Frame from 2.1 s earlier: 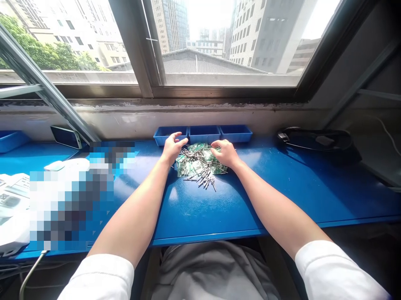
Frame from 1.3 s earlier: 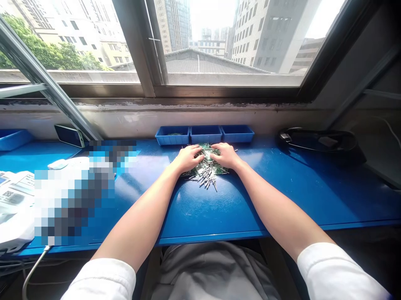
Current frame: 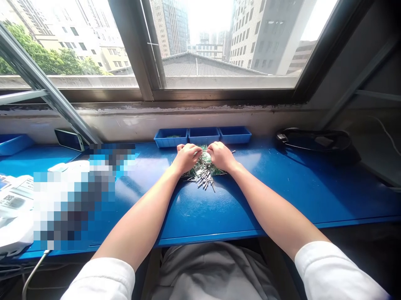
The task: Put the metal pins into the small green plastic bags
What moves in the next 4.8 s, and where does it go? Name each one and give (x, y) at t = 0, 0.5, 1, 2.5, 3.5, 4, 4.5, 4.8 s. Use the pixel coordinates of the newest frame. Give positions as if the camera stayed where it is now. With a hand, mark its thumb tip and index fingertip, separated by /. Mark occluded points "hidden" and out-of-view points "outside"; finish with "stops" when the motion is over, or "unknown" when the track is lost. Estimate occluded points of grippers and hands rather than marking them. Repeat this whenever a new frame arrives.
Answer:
metal pin: hidden hidden hidden hidden (204, 148) (204, 147) (220, 130) (229, 130)
left hand: (201, 152)/(203, 152) (201, 150)/(204, 151) (198, 148)/(198, 138) (200, 155)/(201, 152) (202, 151)/(203, 153) (200, 150)/(203, 151) (196, 150)/(197, 147) (198, 152)/(199, 152)
right hand: (208, 151)/(207, 152) (206, 148)/(208, 156) (212, 147)/(210, 143) (204, 158)/(205, 156) (205, 148)/(205, 152) (205, 149)/(204, 150) (215, 143)/(219, 134) (220, 142)/(226, 132)

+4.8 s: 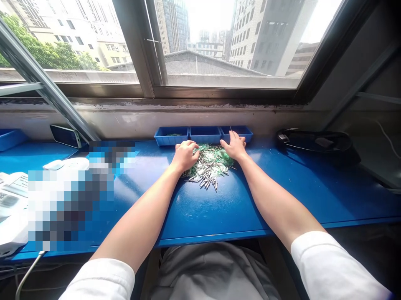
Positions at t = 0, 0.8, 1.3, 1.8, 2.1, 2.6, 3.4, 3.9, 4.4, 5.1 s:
metal pin: hidden hidden (203, 154) (199, 148) (204, 147) (207, 145) (203, 137) hidden hidden hidden
left hand: (199, 151)/(200, 150) (201, 154)/(203, 155) (201, 155)/(202, 157) (201, 141)/(198, 145) (204, 143)/(200, 146) (207, 149)/(205, 145) (197, 142)/(195, 137) (189, 145)/(191, 145) (188, 151)/(191, 151) (192, 145)/(191, 148)
right hand: (221, 140)/(228, 131) (204, 159)/(204, 155) (205, 156)/(204, 158) (201, 153)/(200, 151) (207, 147)/(205, 149) (209, 144)/(209, 150) (208, 147)/(206, 138) (223, 141)/(229, 131) (219, 142)/(219, 138) (211, 148)/(209, 149)

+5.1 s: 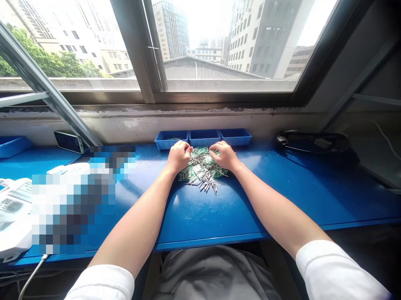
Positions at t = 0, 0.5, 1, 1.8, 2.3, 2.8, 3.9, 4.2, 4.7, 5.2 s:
metal pin: hidden (204, 150) (206, 147) (219, 136) hidden hidden hidden hidden hidden hidden
left hand: (192, 148)/(191, 152) (200, 148)/(198, 154) (202, 151)/(203, 151) (189, 149)/(191, 145) (189, 152)/(194, 152) (194, 156)/(195, 157) (201, 154)/(202, 152) stops
right hand: (210, 152)/(209, 152) (206, 151)/(204, 152) (208, 146)/(210, 153) (218, 147)/(219, 138) (224, 147)/(229, 134) (206, 156)/(201, 153) (208, 148)/(208, 152) (207, 148)/(210, 155) (206, 150)/(208, 154) (203, 152)/(205, 154)

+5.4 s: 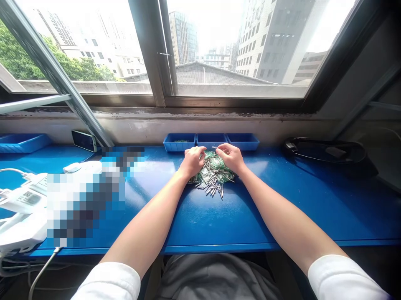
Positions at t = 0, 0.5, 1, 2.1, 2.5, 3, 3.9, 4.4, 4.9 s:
metal pin: (214, 148) (242, 135) hidden hidden hidden hidden hidden hidden hidden
metal pin: hidden hidden hidden (214, 153) (212, 155) (210, 154) (235, 138) hidden hidden
left hand: (203, 156)/(207, 152) (199, 161)/(205, 160) (201, 161)/(203, 163) (206, 152)/(206, 158) (206, 155)/(208, 159) (206, 154)/(208, 157) (203, 160)/(204, 163) (205, 160)/(205, 164) (209, 149)/(208, 152)
right hand: (217, 150)/(217, 151) (233, 143)/(238, 137) (233, 143)/(237, 139) (215, 154)/(212, 156) (214, 156)/(214, 160) (212, 156)/(212, 157) (229, 153)/(233, 140) (218, 159)/(215, 148) (205, 164)/(207, 163)

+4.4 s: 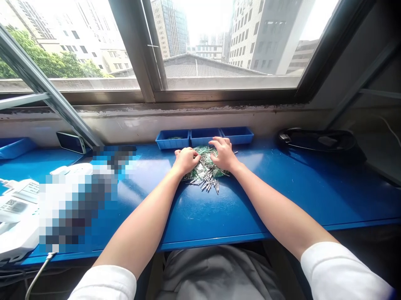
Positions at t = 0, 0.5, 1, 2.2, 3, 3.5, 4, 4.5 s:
metal pin: hidden hidden (207, 149) (207, 149) (221, 135) hidden hidden hidden
left hand: (200, 155)/(200, 160) (202, 145)/(201, 148) (199, 148)/(199, 152) (202, 152)/(203, 153) (193, 153)/(197, 150) (194, 158)/(198, 157) (197, 159)/(197, 159) (200, 156)/(201, 157)
right hand: (212, 154)/(209, 143) (199, 160)/(202, 159) (207, 150)/(206, 154) (209, 149)/(209, 153) (224, 148)/(221, 137) (227, 145)/(229, 134) (212, 151)/(208, 149) (203, 156)/(202, 158)

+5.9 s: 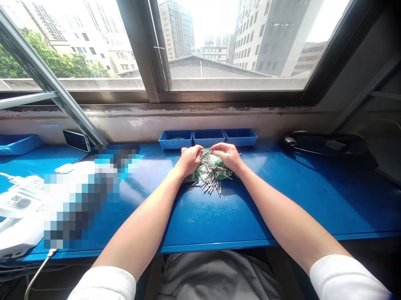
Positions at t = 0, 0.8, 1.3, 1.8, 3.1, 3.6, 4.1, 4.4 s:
metal pin: (209, 149) (238, 131) hidden hidden hidden hidden hidden hidden
metal pin: hidden hidden hidden hidden (210, 151) (210, 150) (208, 154) (224, 137)
left hand: (202, 151)/(204, 151) (197, 155)/(202, 154) (197, 157)/(203, 158) (198, 157)/(205, 157) (206, 154)/(207, 154) (206, 154)/(207, 153) (204, 153)/(207, 153) (198, 152)/(200, 147)
right hand: (212, 152)/(211, 151) (232, 148)/(237, 131) (209, 163)/(211, 164) (212, 164)/(210, 164) (212, 151)/(216, 159) (212, 152)/(211, 154) (210, 155)/(210, 155) (224, 147)/(224, 140)

